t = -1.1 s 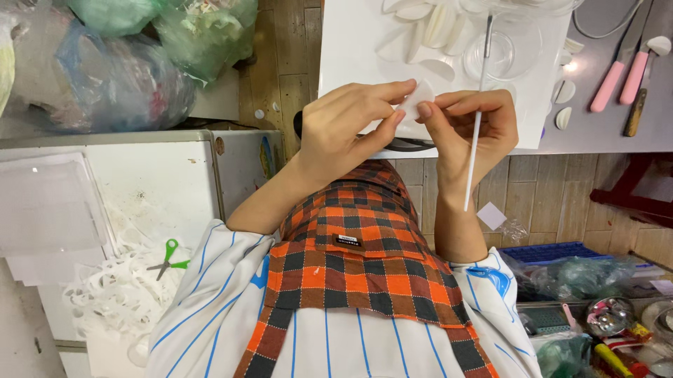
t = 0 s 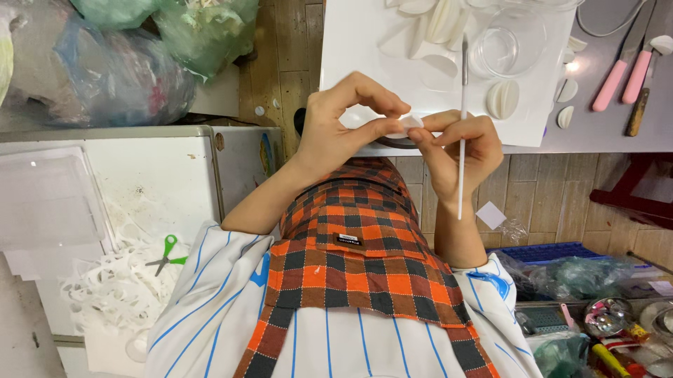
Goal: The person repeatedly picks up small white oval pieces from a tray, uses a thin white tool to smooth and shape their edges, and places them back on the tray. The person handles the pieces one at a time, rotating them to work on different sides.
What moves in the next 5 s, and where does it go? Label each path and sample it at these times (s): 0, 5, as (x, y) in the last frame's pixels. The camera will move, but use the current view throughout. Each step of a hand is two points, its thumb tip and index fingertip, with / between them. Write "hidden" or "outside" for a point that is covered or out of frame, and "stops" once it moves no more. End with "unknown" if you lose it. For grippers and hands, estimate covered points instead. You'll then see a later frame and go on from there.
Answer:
thin white brush: (463, 126) (485, 132)
folded white oval piece: (411, 123) (440, 103)
right hand: (415, 126)/(444, 134) (453, 113)/(461, 110)

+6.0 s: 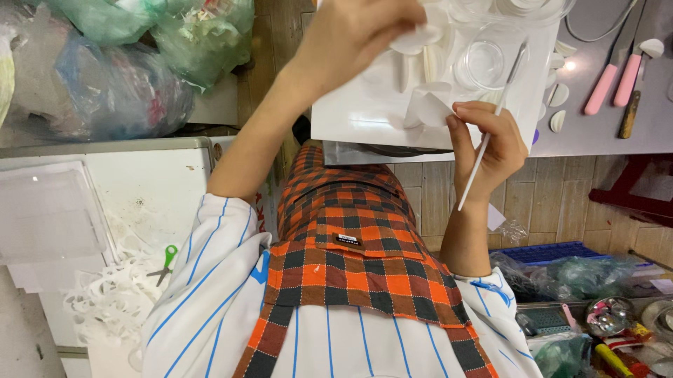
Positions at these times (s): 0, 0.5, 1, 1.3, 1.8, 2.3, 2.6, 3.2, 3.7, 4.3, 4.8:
thin white brush: (492, 126) (472, 124) (497, 129) (493, 127) (454, 125) (450, 131) (458, 129) (467, 127) (467, 132) (449, 149) (554, 148)
folded white oval piece: (434, 110) (421, 122) (450, 120) (447, 119) (407, 120) (403, 119) (414, 129) (425, 130) (420, 138) (414, 146) (388, 128)
folded white oval piece: (414, 40) (384, 99) (388, 108) (390, 114) (394, 123) (395, 121) hidden hidden hidden hidden hidden
left hand: (401, 55)/(411, 45) (397, 81)/(409, 60) (378, 68)/(371, 57) (377, 71)/(369, 66) (399, 109)/(411, 88) (416, 121)/(420, 93) (399, 118)/(415, 105) (404, 149)/(411, 137) (403, 164)/(417, 137) (393, 164)/(400, 136) (368, 135)/(382, 115)
right hand: (449, 112)/(463, 110) (434, 121)/(447, 112) (459, 122)/(475, 113) (456, 120)/(471, 113) (415, 132)/(427, 117) (421, 125)/(425, 119) (442, 126)/(435, 119) (449, 142)/(449, 114) (434, 134)/(440, 123) (388, 159)/(408, 152) (523, 117)/(517, 90)

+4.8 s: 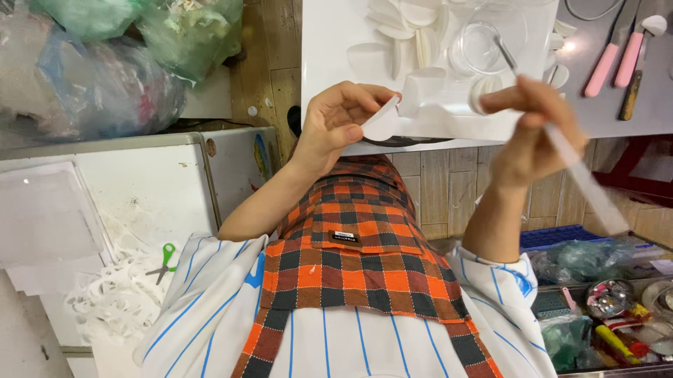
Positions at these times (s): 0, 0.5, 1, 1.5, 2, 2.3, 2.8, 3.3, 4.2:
thin white brush: (557, 136) (574, 23) (515, 162) (502, 193) (561, 29) (560, 170) (531, 192) (591, 56) (512, 129)
folded white oval piece: (382, 121) (375, 118) (398, 139) (399, 125) (378, 108) (399, 119) (407, 121) (397, 109) hidden
left hand: (362, 130)/(376, 107) (347, 121)/(379, 105) (364, 129)/(399, 121) (371, 116)/(401, 108) (351, 109)/(379, 69) (370, 114)/(401, 97) (377, 114)/(406, 105) (385, 135)/(406, 75) (373, 115)/(421, 79)
right hand: (524, 105)/(517, 75) (530, 19)/(526, 27) (465, 173)/(444, 146) (440, 169)/(447, 148) (529, 33)/(526, 37) (529, 160)/(507, 138) (467, 165)/(467, 142) (535, 46)/(523, 51) (462, 118)/(446, 109)

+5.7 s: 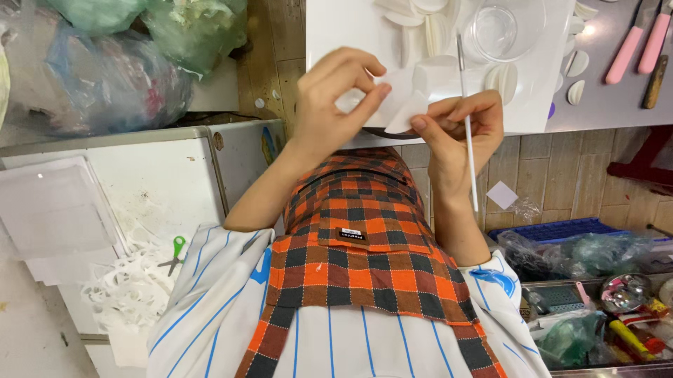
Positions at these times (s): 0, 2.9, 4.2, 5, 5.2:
thin white brush: (467, 123) (525, 134) (480, 134) (468, 128) (439, 149)
folded white oval piece: (406, 113) (467, 114) (408, 135) (395, 141) (389, 151)
left hand: (382, 81)/(367, 90) outside (404, 128)/(395, 90) (392, 144)/(369, 107) (388, 149)/(365, 118)
right hand: (418, 113)/(458, 114) (473, 114)/(516, 126) (420, 131)/(463, 137) (399, 155)/(434, 142) (394, 143)/(417, 153)

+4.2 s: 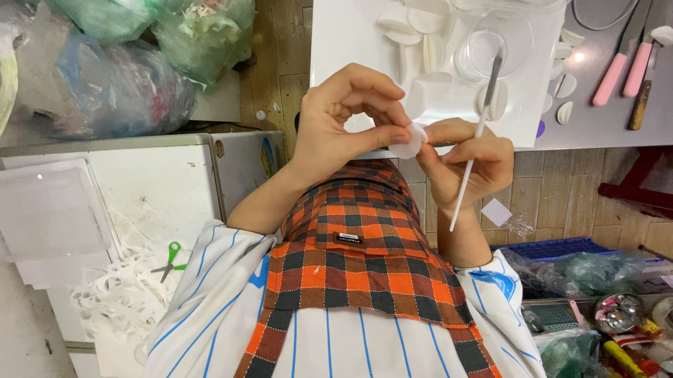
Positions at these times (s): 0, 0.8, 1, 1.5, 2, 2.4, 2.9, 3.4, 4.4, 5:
thin white brush: (475, 142) (465, 135) (437, 155) (481, 139) (513, 151) (505, 150) (487, 144) (491, 151) (481, 157) (482, 156)
folded white oval piece: (408, 141) (396, 146) (389, 156) (373, 115) (356, 71) stops
left hand: (404, 135)/(396, 98) (392, 150)/(371, 113) (389, 154)/(368, 124) (358, 117)/(359, 106) (394, 120)/(385, 103) (404, 106)/(400, 91) (361, 75)/(358, 51) (384, 52)/(400, 38) (379, 48)/(386, 38) (378, 56)/(383, 46)
right hand: (419, 139)/(459, 145) (399, 160)/(432, 148) (394, 149)/(416, 158) (430, 139)/(453, 123) (484, 144)/(488, 130) (483, 143)/(483, 133) (459, 145)/(455, 123) (467, 142)/(460, 128) (458, 137)/(452, 131) (458, 136)/(451, 132)

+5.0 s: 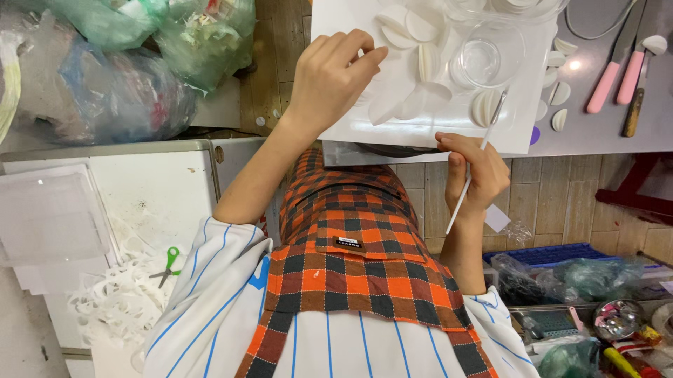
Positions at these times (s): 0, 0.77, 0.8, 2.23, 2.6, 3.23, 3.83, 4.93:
thin white brush: (476, 163) (475, 162) (475, 162) (471, 164) (472, 162) (489, 170) (476, 146) (497, 147)
folded white oval piece: hidden hidden hidden (415, 147) (424, 146) (438, 154) (430, 134) (452, 134)
left hand: (376, 65)/(381, 55) (378, 70)/(380, 63) (378, 71)/(380, 63) (409, 136)/(409, 125) (397, 71)/(393, 55) unknown
right hand: (453, 143)/(447, 139) (451, 143)/(445, 139) (451, 143)/(445, 139) (432, 155)/(444, 133) (437, 148)/(443, 140) (457, 148)/(461, 142) (452, 125)/(450, 115) (480, 128)/(477, 128)

